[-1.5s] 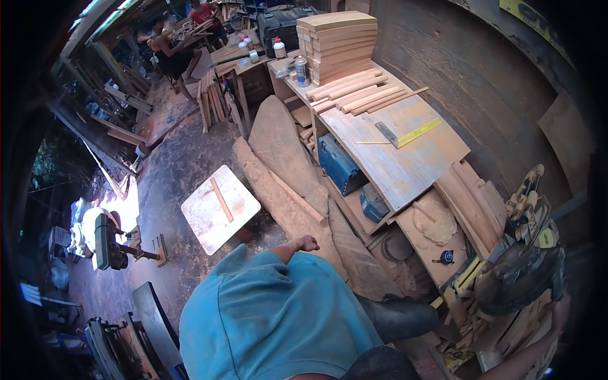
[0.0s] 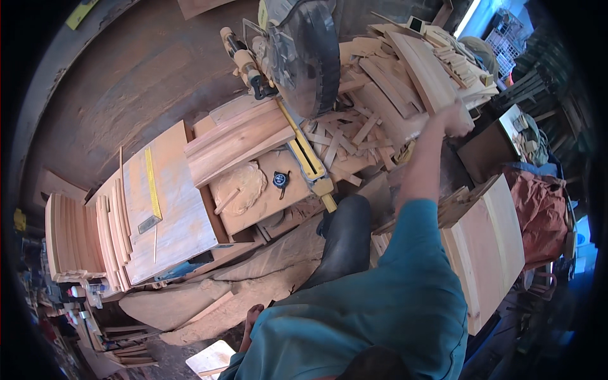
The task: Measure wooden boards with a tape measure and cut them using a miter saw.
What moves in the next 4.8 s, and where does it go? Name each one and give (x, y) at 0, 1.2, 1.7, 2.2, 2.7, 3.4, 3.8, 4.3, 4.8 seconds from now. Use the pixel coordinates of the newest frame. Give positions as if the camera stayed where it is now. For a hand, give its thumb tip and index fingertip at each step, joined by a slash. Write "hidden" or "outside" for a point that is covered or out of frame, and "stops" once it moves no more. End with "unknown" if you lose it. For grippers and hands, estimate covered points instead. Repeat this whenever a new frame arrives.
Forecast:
wide light wooden board: (429, 76) outside outside outside outside outside outside outside hidden
left hand: (260, 303)/(264, 302) (165, 306)/(167, 276) (198, 375)/(188, 360) outside outside outside outside outside (278, 327)/(280, 326)
right hand: (455, 104)/(470, 126) (453, 162)/(428, 118) (211, 352)/(203, 343) (282, 263)/(276, 258) (312, 259)/(311, 257) (310, 258)/(311, 256) (313, 258)/(315, 254) (310, 244)/(307, 241) outside

